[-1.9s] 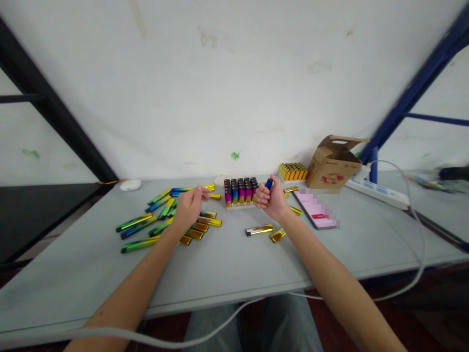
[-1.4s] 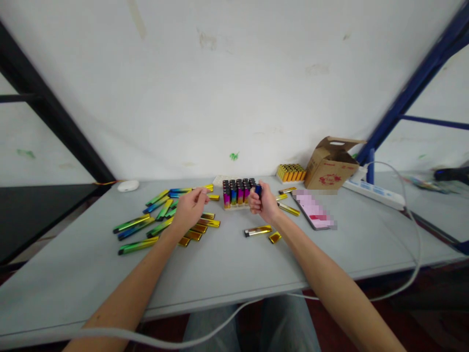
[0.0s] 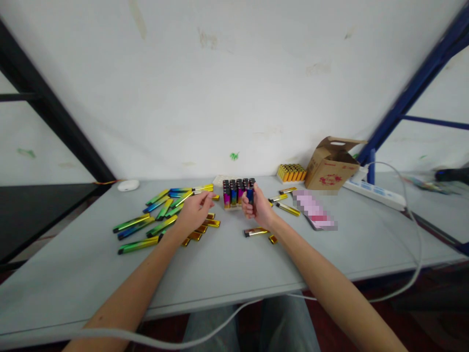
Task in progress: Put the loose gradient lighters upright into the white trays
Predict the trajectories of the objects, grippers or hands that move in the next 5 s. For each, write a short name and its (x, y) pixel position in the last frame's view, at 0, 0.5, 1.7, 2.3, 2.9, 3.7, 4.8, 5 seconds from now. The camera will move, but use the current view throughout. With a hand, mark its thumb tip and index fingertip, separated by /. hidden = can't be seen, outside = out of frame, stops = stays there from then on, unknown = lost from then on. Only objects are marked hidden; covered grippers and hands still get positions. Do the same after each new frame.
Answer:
blue-gold gradient lighter: (250, 197) (248, 196) (236, 200) stops
left hand: (213, 195)/(216, 200) (213, 196)/(217, 199) (215, 200)/(219, 204) (217, 201)/(219, 205) (218, 202)/(220, 206) (214, 199)/(216, 201) (211, 215)/(211, 217) (212, 214)/(211, 214)
right hand: (252, 180)/(247, 201) (250, 187)/(241, 193) (235, 202)/(230, 196) (236, 202)/(235, 195) (240, 199)/(236, 191) (231, 214)/(231, 217) (230, 213)/(227, 214) (230, 214)/(227, 215)

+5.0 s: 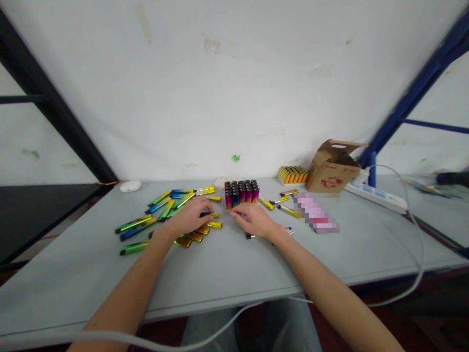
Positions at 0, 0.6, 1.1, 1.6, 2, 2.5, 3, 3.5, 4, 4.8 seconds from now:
blue-gold gradient lighter: (209, 215) (223, 212) (230, 205) (238, 202) (254, 197) (257, 199) (254, 199) (255, 200) (251, 200) (247, 202)
left hand: (214, 216)/(213, 216) (228, 216)/(225, 211) (225, 208)/(224, 204) (222, 201)/(222, 202) (219, 200)/(220, 210) (220, 202)/(217, 215) (223, 205)/(218, 217) (223, 205)/(219, 217) (223, 205)/(219, 216) (221, 203)/(219, 213)
right hand: (232, 216)/(229, 217) (233, 216)/(228, 210) (238, 209)/(235, 206) (234, 208)/(233, 208) (256, 185)/(255, 203) (258, 184)/(261, 205) (253, 188)/(256, 203) (253, 188)/(256, 203) (251, 187)/(252, 205) (243, 192)/(239, 200)

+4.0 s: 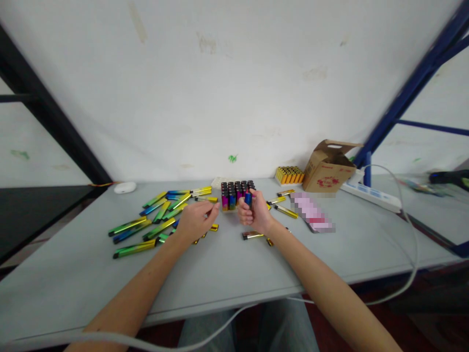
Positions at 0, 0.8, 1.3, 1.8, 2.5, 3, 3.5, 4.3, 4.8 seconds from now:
blue-gold gradient lighter: (248, 200) (243, 203) (233, 200) (237, 202) stops
blue-gold gradient lighter: hidden hidden (178, 223) (178, 223) (185, 215) (189, 210) (200, 204) (228, 198) (236, 194)
left hand: (219, 206)/(215, 218) (217, 204)/(215, 214) (220, 207)/(216, 216) (222, 211)/(215, 221) (194, 195)/(195, 197) (196, 210)/(197, 207) (207, 204)/(211, 197) (222, 207)/(227, 203) (225, 211)/(231, 210)
right hand: (247, 188)/(249, 206) (239, 193)/(236, 201) (233, 203)/(229, 203) (236, 204)/(234, 198) (241, 201)/(239, 194) (245, 198)/(241, 191) (246, 197)/(241, 195) (233, 195)/(224, 205) (239, 192)/(232, 193)

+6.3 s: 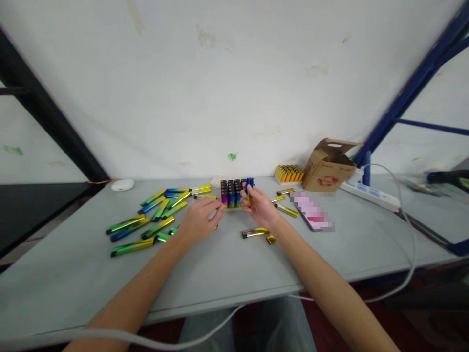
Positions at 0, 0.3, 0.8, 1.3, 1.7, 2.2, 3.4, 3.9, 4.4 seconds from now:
right hand: (247, 184)/(245, 188) (257, 179)/(251, 197) (254, 178)/(256, 203) (251, 181)/(255, 204) (251, 181)/(253, 204) (249, 184)/(253, 203) (255, 180)/(243, 198) (248, 187)/(241, 187) (246, 193)/(244, 188)

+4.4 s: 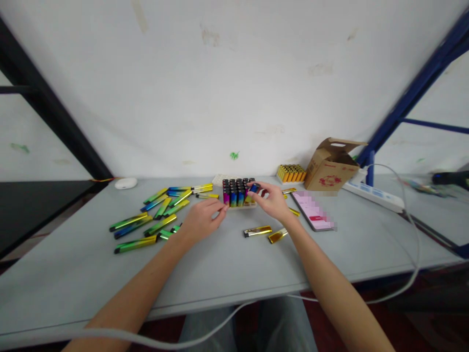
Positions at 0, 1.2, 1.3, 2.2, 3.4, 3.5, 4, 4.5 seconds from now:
blue-gold gradient lighter: (177, 194) (177, 194) (177, 194) (177, 194) (184, 195) (187, 191) (225, 186) (240, 195)
left hand: (225, 208)/(226, 212) (223, 206)/(224, 210) (219, 202)/(221, 205) (203, 199)/(196, 198) (189, 196)/(192, 195) (190, 191)/(193, 189) (215, 188)/(209, 181) (233, 206)/(227, 192)
right hand: (248, 192)/(246, 187) (254, 192)/(251, 192) (257, 189)/(254, 187) (255, 190)/(253, 184) (254, 189)/(253, 184) (255, 188)/(253, 183) (234, 204)/(235, 193) (239, 196)/(236, 193)

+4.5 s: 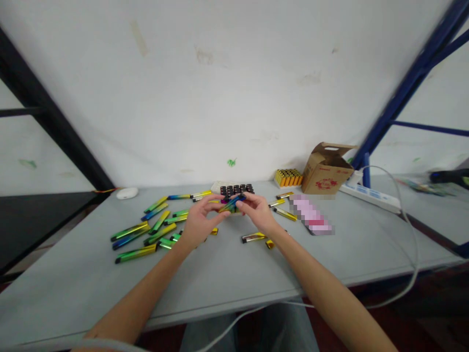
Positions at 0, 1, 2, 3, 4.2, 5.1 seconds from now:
blue-gold gradient lighter: (232, 203) (264, 191) (262, 195) (257, 198) (261, 190) (254, 201)
left hand: (230, 213)/(224, 199) (217, 203)/(218, 205) (214, 207)/(217, 210) (219, 209)/(219, 217) (218, 209)/(218, 216) (215, 207)/(215, 213)
right hand: (235, 202)/(233, 200) (260, 184)/(254, 186) (262, 181)/(265, 201) (256, 189)/(258, 202) (256, 184)/(249, 186) (252, 204)/(252, 199)

